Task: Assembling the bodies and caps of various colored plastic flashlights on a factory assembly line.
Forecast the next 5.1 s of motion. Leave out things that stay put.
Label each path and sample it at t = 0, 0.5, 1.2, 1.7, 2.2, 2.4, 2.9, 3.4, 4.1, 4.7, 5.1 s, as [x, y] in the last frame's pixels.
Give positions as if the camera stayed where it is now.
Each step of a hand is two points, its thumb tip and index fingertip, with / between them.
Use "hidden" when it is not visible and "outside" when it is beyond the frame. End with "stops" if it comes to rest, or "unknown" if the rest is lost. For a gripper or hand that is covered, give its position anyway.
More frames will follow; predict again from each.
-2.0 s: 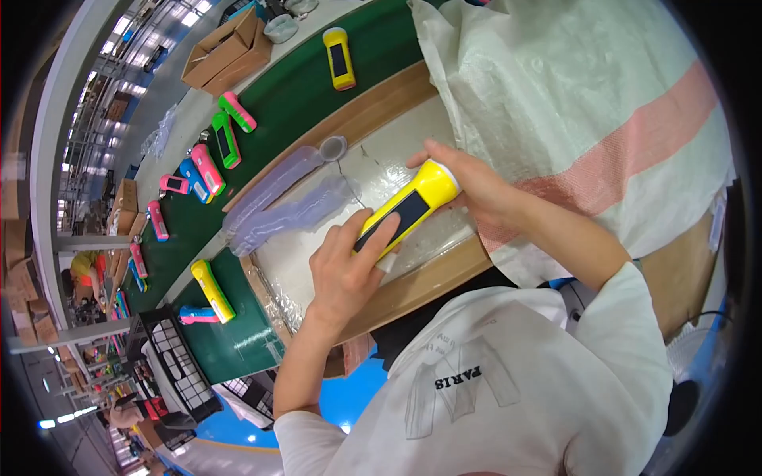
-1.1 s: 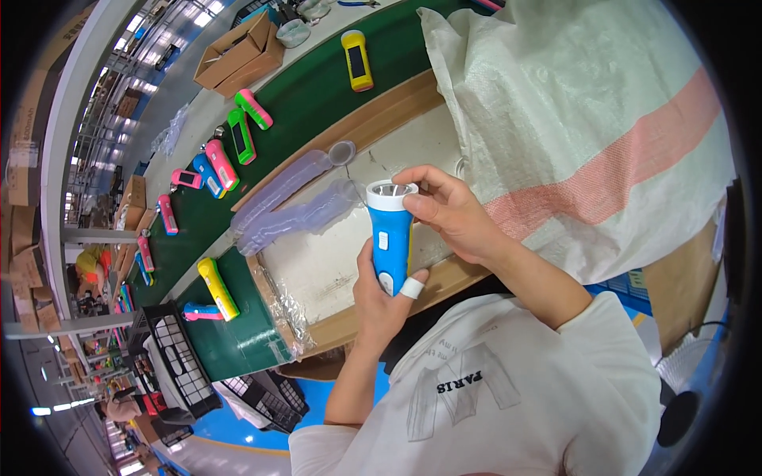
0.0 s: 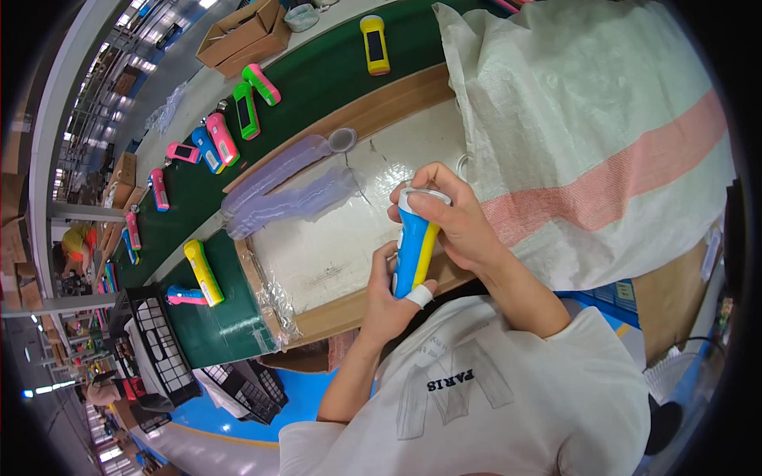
yellow and blue flashlight: [414, 245] [369, 197] [432, 284] [385, 260] [343, 160] [310, 78] [423, 13] stops
green and pink flashlight: [245, 111] [245, 111] [245, 111] [245, 111] [245, 111] [245, 111] [245, 111] [245, 111] [245, 111] [288, 60] [300, 60]
green and pink flashlight: [262, 84] [262, 84] [262, 84] [262, 84] [262, 84] [262, 84] [262, 84] [262, 84] [298, 41] [340, 59] [396, 55]
white ring cap: [424, 199] [382, 166] [438, 215] [402, 192] [361, 129] [312, 57] [374, 21] stops
white ring cap: hidden hidden hidden hidden hidden hidden [395, 138] [389, 137] [391, 129] [400, 122] [410, 119]
white woven sack with pink stripe: [586, 143] [586, 143] [586, 143] [586, 143] [604, 141] [591, 132] [584, 128] stops
left hand: [432, 281]/[405, 249] [359, 230]/[384, 211] [432, 312]/[450, 285] [358, 248]/[404, 251] [320, 173]/[356, 179] [320, 108]/[311, 100] [336, 162]/[342, 149] [329, 171]/[338, 153] [326, 86]/[321, 74] [314, 95]/[305, 76] [292, 104]/[298, 92]
right hand: [413, 196]/[418, 191] [395, 138]/[381, 145] [460, 221]/[446, 206] [410, 172]/[386, 175] [461, 110]/[465, 85] [455, 108]/[461, 87] [401, 153]/[399, 141] [398, 156]/[390, 133] [393, 155]/[392, 106] [403, 148]/[399, 98] [407, 145]/[406, 96]

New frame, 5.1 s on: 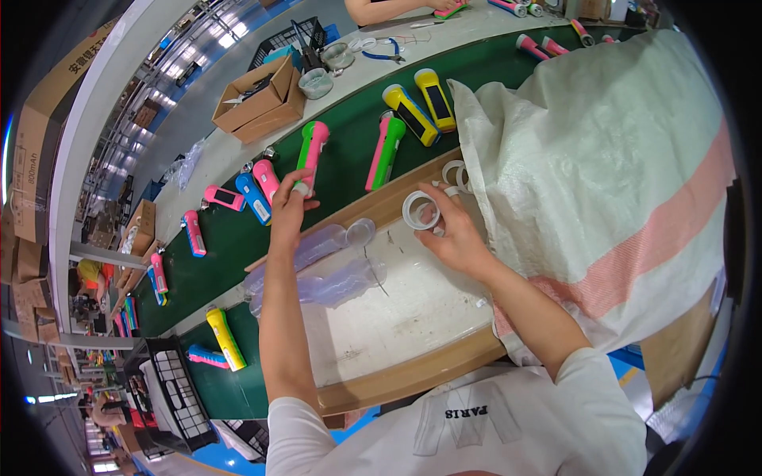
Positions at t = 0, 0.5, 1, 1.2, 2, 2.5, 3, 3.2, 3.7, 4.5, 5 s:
green and pink flashlight: [310, 158] [364, 248] [359, 272] [379, 314] [446, 361] [440, 356] [425, 333] [443, 317] [428, 309] [400, 353] [398, 358]
white ring cap: [421, 211] [428, 203] [432, 230] [445, 282] [485, 317] [473, 318] [466, 282] [482, 277] [464, 265] [407, 302] [418, 325]
left hand: [304, 188]/[309, 175] [317, 317]/[328, 298] [312, 348]/[334, 322] [329, 356]/[340, 321] [422, 368]/[434, 338] [431, 360]/[433, 337] [413, 344]/[412, 308] [417, 341]/[426, 303] [412, 332]/[415, 295] [426, 366]/[423, 343] [418, 356]/[400, 334]
right hand: [419, 236]/[417, 187] [418, 231]/[427, 168] [434, 255]/[424, 210] [441, 309]/[420, 249] [472, 311]/[455, 304] [462, 306]/[458, 303] [453, 262]/[431, 273] [468, 257]/[440, 272] [454, 234]/[433, 257] [401, 301]/[395, 290] [416, 329]/[418, 303]

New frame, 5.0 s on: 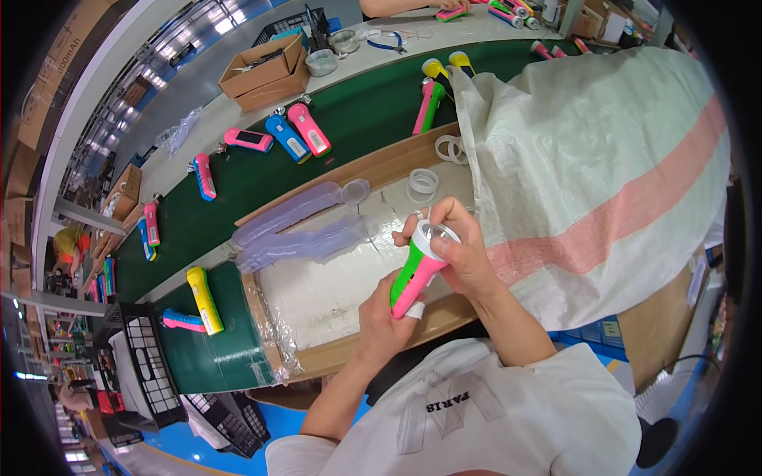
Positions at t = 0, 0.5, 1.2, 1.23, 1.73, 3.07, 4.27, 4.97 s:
green and pink flashlight: [417, 271] [405, 267] [415, 303] [419, 310] [412, 282] [406, 295] [253, 159] [253, 159]
green and pink flashlight: [427, 107] [427, 107] [427, 107] [427, 107] [427, 107] [427, 107] [427, 107] [362, 88]
white ring cap: [436, 239] [414, 221] [418, 248] [420, 249] [422, 241] [416, 252] [254, 130] [254, 130]
white woven sack with pink stripe: [589, 178] [589, 178] [589, 178] [589, 178] [589, 178] [589, 178] [617, 162] [592, 145]
left hand: [421, 295]/[405, 270] [400, 278]/[398, 260] [433, 344]/[432, 301] [427, 354]/[440, 308] [422, 315]/[407, 279] [424, 329]/[402, 289] [359, 135]/[360, 118] [356, 124]/[357, 108]
right hand: [437, 238]/[434, 223] [419, 209]/[406, 202] [418, 243]/[414, 237] [424, 248]/[418, 243] [415, 241]/[421, 233] [412, 257]/[425, 251] [527, 117]/[545, 98] [473, 135]/[485, 117]

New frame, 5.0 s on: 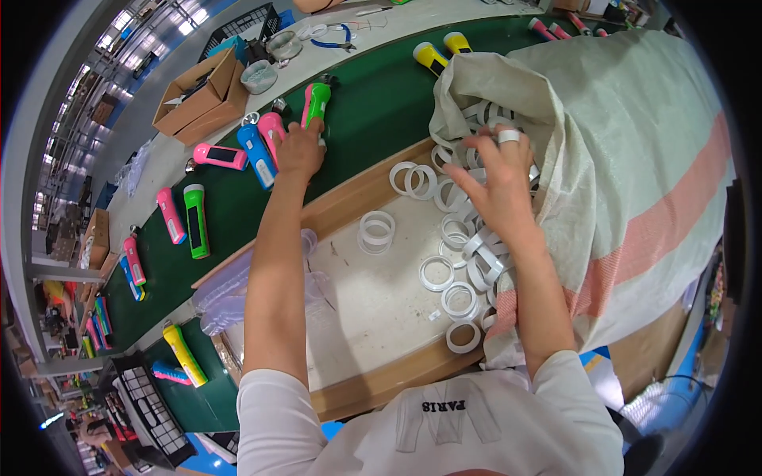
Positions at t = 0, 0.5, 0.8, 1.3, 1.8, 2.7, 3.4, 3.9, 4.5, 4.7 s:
green and pink flashlight: [314, 112] [261, 189] [336, 235] [407, 254] [407, 254] [407, 254] [328, 280] [347, 311] [353, 301] [340, 314]
white ring cap: [377, 227] [379, 223] [380, 199] [370, 220] [371, 224] [404, 195] [420, 184] [397, 203] [399, 224] [389, 244]
white woven sack with pink stripe: [607, 178] [589, 212] stops
left hand: [318, 147]/[318, 128] [281, 215]/[274, 195] [350, 263]/[339, 237] [301, 250]/[306, 240] [288, 253]/[298, 240] [360, 216]/[351, 200] [318, 310]/[318, 285] [319, 348]/[329, 319] [324, 352]/[334, 315] [315, 362]/[331, 331]
right hand: [455, 169]/[471, 145] [373, 248]/[385, 222] [369, 221]/[387, 205] [360, 241]/[367, 211] [361, 244]/[373, 200] [430, 174]/[401, 191] [449, 165]/[414, 177] [423, 178]/[384, 188] [415, 195]/[370, 203] [401, 205]/[358, 227]

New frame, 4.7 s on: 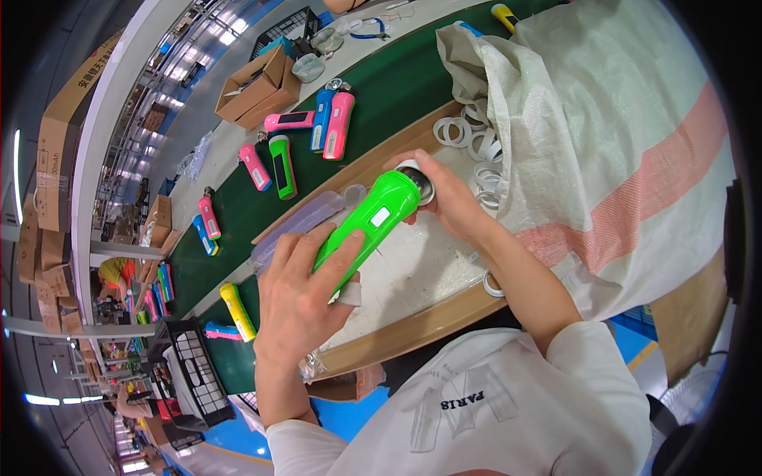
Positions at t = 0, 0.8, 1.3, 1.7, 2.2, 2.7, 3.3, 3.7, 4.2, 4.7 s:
green and pink flashlight: [369, 228] [383, 312] [373, 284] [394, 291] [295, 177] [320, 130] stops
green and pink flashlight: [338, 126] [338, 126] [338, 126] [338, 126] [338, 126] [338, 126] [360, 99] [335, 119] [333, 226] [343, 247]
white ring cap: [416, 182] [403, 205] [394, 221] [409, 227] [303, 146] [329, 146] stops
white ring cap: [409, 186] [409, 186] [409, 186] [409, 186] [406, 188] [405, 180] [401, 172] [394, 168] [399, 176] [382, 195]
left hand: [348, 280]/[359, 240] [377, 332]/[374, 298] [342, 286]/[379, 267] [384, 300]/[401, 271] [301, 197]/[284, 177] [352, 195]/[356, 186] [376, 126]/[348, 113] [332, 147]/[322, 131] [317, 243]/[332, 222] [331, 276]/[327, 238]
right hand: [423, 149]/[390, 170] [414, 289]/[388, 264] [406, 214]/[378, 209] [406, 219]/[392, 211] [403, 207]/[407, 167] [405, 201]/[399, 169] [404, 195]/[394, 145] [395, 195]/[390, 140] [398, 201]/[395, 144] [382, 221]/[374, 174]

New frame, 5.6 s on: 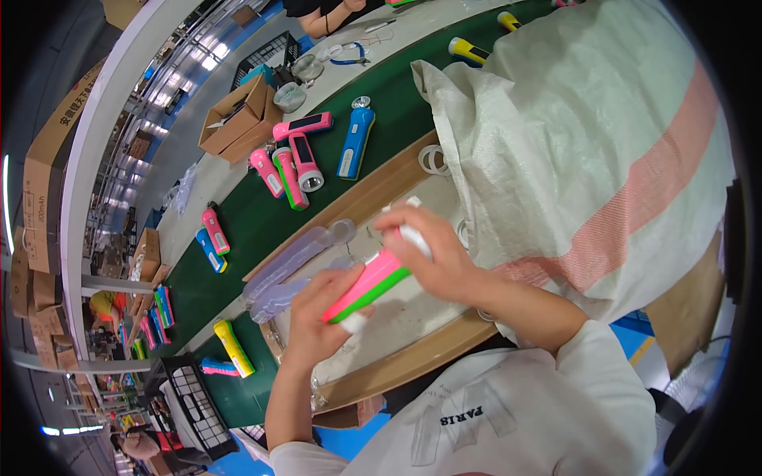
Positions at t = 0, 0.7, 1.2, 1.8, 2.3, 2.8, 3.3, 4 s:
green and pink flashlight: [371, 283] [400, 295] [415, 259] [404, 296] [388, 294] [382, 307] [354, 295] [253, 228]
white ring cap: [413, 242] [434, 235] [446, 232] [428, 242] [413, 249] [385, 253] [360, 237] [237, 209]
left hand: [371, 308]/[364, 267] [394, 322]/[392, 277] [394, 290]/[405, 262] [394, 320]/[397, 298] [386, 319]/[375, 288] [368, 313]/[384, 298] [361, 311]/[364, 299] [323, 252]/[326, 241]
right hand: [385, 247]/[379, 228] [433, 250]/[408, 236] [424, 207]/[406, 229] [420, 245]/[415, 268] [390, 223]/[382, 251] [373, 249]/[365, 242] [347, 232]/[339, 228] [419, 182]/[421, 167]

